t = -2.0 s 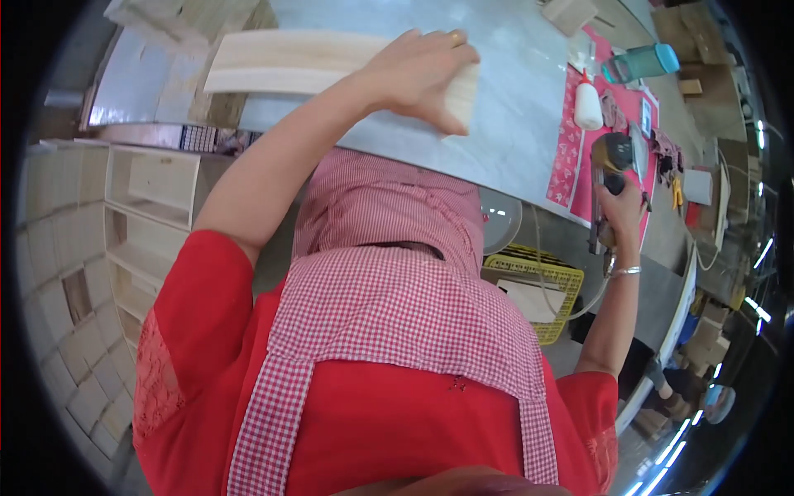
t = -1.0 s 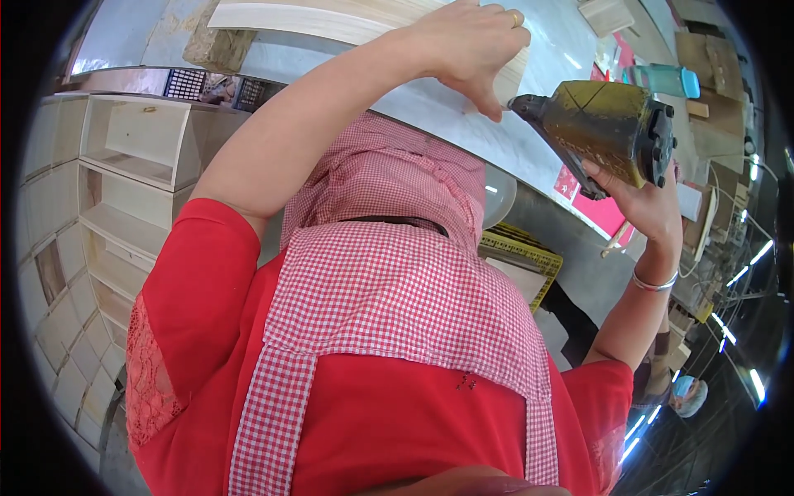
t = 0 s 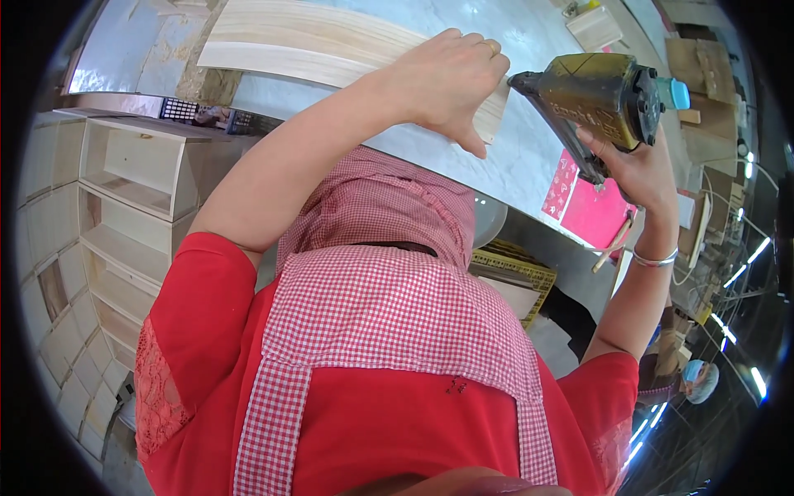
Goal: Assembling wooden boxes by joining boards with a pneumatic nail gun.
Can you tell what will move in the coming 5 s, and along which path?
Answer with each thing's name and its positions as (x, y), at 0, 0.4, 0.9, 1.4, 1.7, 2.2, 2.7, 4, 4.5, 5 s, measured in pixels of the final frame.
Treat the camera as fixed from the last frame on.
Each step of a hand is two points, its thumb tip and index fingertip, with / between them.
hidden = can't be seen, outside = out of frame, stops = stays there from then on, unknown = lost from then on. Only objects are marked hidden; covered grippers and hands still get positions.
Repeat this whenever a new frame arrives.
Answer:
yellow pneumatic nail gun: (593, 104) (584, 88) (576, 309) (546, 317) (529, 320) (519, 320) (529, 305) (519, 303) (557, 278) (576, 257)
wooden-handled hammer: hidden hidden (628, 237) (628, 237) (628, 237) (624, 212) (602, 203) (588, 195) (585, 189) (585, 189)
left hand: (471, 137)/(491, 72) (458, 137)/(491, 58) (495, 203)/(521, 183) (560, 217)/(574, 201) (581, 214)/(598, 201) (593, 199)/(590, 180) (551, 180)/(551, 165) (520, 193)/(545, 187) (551, 290)/(535, 279) (584, 249)/(562, 258)
right hand: (582, 135)/(592, 109) (569, 133)/(586, 109) (556, 311)/(574, 300) (538, 316)/(545, 314) (521, 318)/(524, 315) (513, 318)/(516, 315) (521, 307)/(524, 303) (507, 304)/(508, 300) (520, 286)/(547, 287) (509, 298)/(556, 290)

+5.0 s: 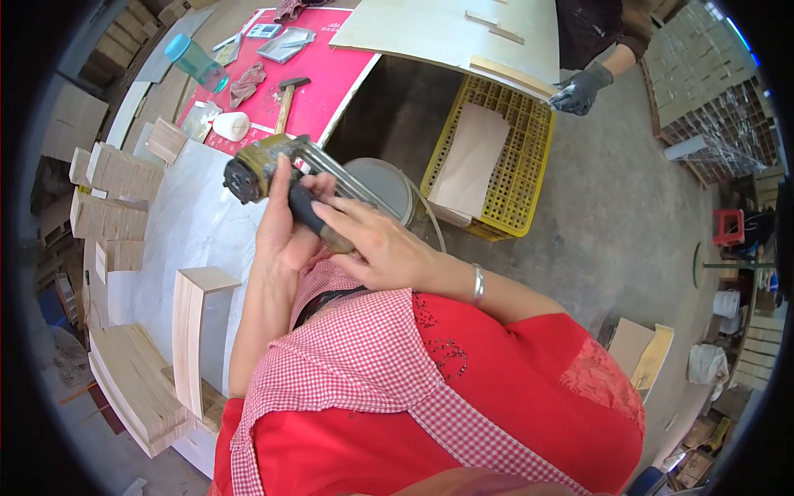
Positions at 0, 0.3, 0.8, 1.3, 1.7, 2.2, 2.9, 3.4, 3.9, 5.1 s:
yellow pneumatic nail gun: (283, 176) (249, 190) (244, 196) (220, 199) (211, 209) (220, 200) (330, 116) (354, 101) (367, 101) (203, 109)
left hand: (284, 158)/(310, 173) (229, 168)/(253, 189) (218, 181)/(242, 200) (196, 191)/(220, 207) (189, 203)/(213, 218) (193, 197)/(216, 214) (331, 168)/(342, 153) (318, 178)/(317, 162) (325, 175)/(327, 160) (204, 121)/(210, 94)
right hand: (341, 249)/(319, 196) (342, 257)/(307, 214) (324, 261)/(298, 223) (317, 263)/(299, 239) (303, 283)/(285, 264) (300, 287)/(291, 264) (327, 175)/(331, 146) (345, 158)/(337, 126) (352, 154)/(349, 120) (211, 168)/(202, 137)

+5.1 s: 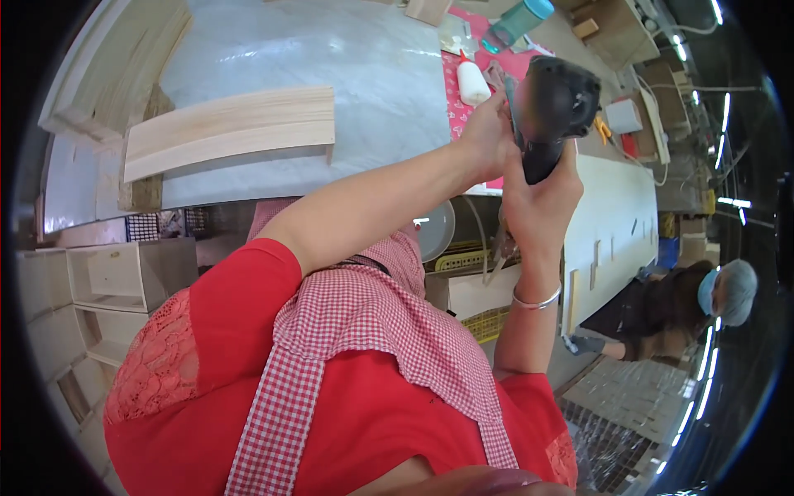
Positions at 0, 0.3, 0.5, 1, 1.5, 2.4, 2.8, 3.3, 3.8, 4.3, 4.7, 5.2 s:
yellow pneumatic nail gun: (546, 114) (534, 107) (579, 171) (521, 274) (520, 252) (537, 274) (525, 286) (531, 376) (490, 389) (497, 408) (538, 393) (564, 375)
narrow strip of nails: (511, 109) (466, 104) (440, 97) (388, 86) stops
wide strip of nails: (634, 227) (634, 227) (634, 227) (634, 227) (634, 227) (634, 227) (634, 227) (609, 238) (582, 249) (553, 260) (532, 237) (498, 330)
left hand: (510, 90)/(542, 101) (455, 77)/(499, 90) (409, 75)/(435, 98) (408, 177)/(407, 163) (380, 211)/(409, 182) (368, 222)/(398, 200) (359, 215)/(393, 191) (339, 196)/(374, 169) (460, 195)/(477, 176) (605, 272)/(592, 264) (584, 266)/(576, 269) (559, 339)/(554, 344)
right hand: (511, 151)/(535, 133) (505, 144)/(526, 132) (533, 182)/(546, 186) (495, 283)/(497, 290) (503, 253)/(504, 260) (518, 279)/(514, 297) (510, 292)/(506, 307) (521, 372)/(515, 375) (478, 387)/(476, 386) (490, 402)/(484, 400) (534, 387)/(529, 384) (560, 370)/(554, 369)

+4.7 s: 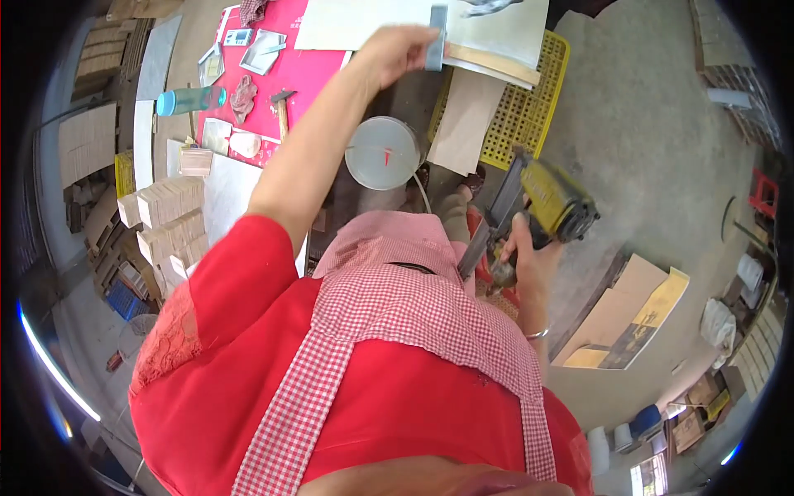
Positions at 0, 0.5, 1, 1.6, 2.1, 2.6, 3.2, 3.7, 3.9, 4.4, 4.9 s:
yellow pneumatic nail gun: (543, 206) (559, 155) (551, 153) (547, 150) (558, 155) (559, 155) (577, 160) (583, 177) (594, 177) (599, 173) (580, 129)
wide strip of nails: (437, 37) (502, 143) (500, 122) (514, 136) (524, 138) (522, 143) hidden hidden hidden hidden hidden
left hand: (437, 38)/(444, 44) (502, 133)/(507, 140) (497, 137)/(494, 142) (504, 141)/(503, 132) (519, 146)/(518, 149) (530, 126)/(532, 151) (405, 178)/(435, 190) (434, 135)/(469, 147) (466, 146)/(471, 141) (472, 70)/(483, 88) (449, 65)/(451, 44)
right hand: (518, 215)/(523, 205) (538, 162)/(538, 162) (529, 158)/(527, 164) (526, 159)/(523, 159) (539, 162)/(532, 163) (548, 159)/(542, 168) (566, 165)/(563, 173) (561, 183)/(558, 189) (573, 188)/(571, 197) (576, 189)/(579, 197) (562, 139)/(578, 142)

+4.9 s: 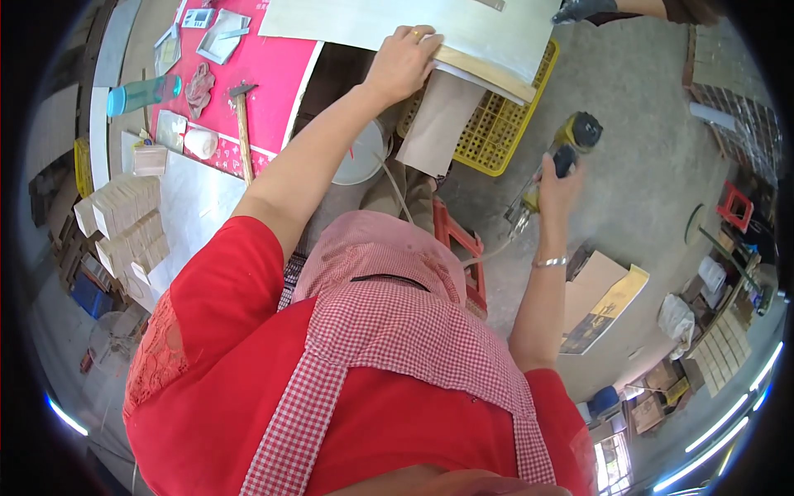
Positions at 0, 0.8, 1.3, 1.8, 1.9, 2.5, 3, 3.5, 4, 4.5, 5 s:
yellow pneumatic nail gun: (568, 146) (546, 97) (541, 97) (541, 95) (541, 95) (519, 132) (517, 134) (516, 135) (516, 136) (516, 136) (523, 127)
left hand: (434, 61)/(440, 38) (422, 57)/(434, 43) (416, 56)/(427, 42) stops
right hand: (547, 155)/(563, 158) (532, 98)/(552, 110) (526, 100)/(547, 110) (526, 100)/(546, 111) (525, 100)/(547, 111) (525, 106)/(546, 113) (528, 111)/(546, 114) (529, 110)/(545, 113) (530, 111)/(544, 113) (530, 111)/(545, 111) (526, 105)/(546, 113)

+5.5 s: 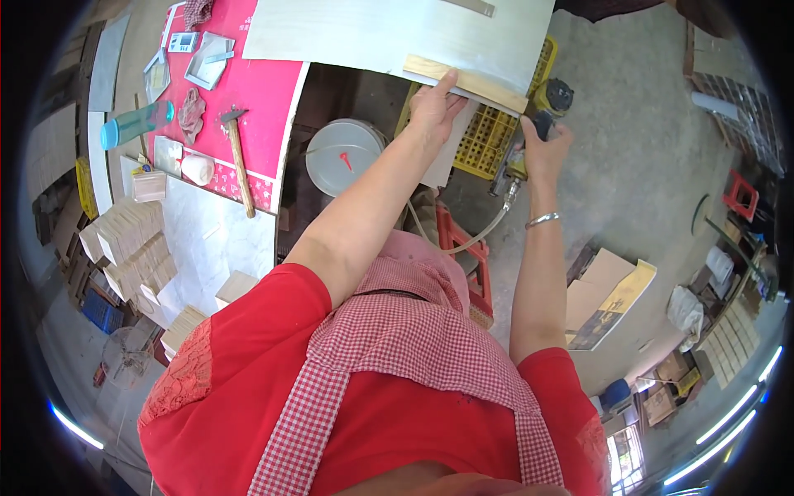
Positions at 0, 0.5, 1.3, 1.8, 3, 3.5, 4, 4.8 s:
yellow pneumatic nail gun: (543, 112) (565, 157) (559, 139) (556, 131) (467, 69) (523, 81) (525, 113) (529, 115)
left hand: (454, 72)/(450, 75) (455, 69)/(451, 72) (463, 73)/(457, 75) (463, 75)/(462, 79) (472, 87)/(478, 83) (463, 79)/(471, 79) (459, 71)/(466, 78) (457, 72)/(465, 78)
right hand: (527, 120)/(552, 126) (550, 167)/(550, 179) (541, 147)/(545, 164) (539, 141)/(542, 158) (454, 89)/(468, 100) (498, 97)/(510, 107) (503, 128)/(514, 139) (505, 135)/(516, 144)

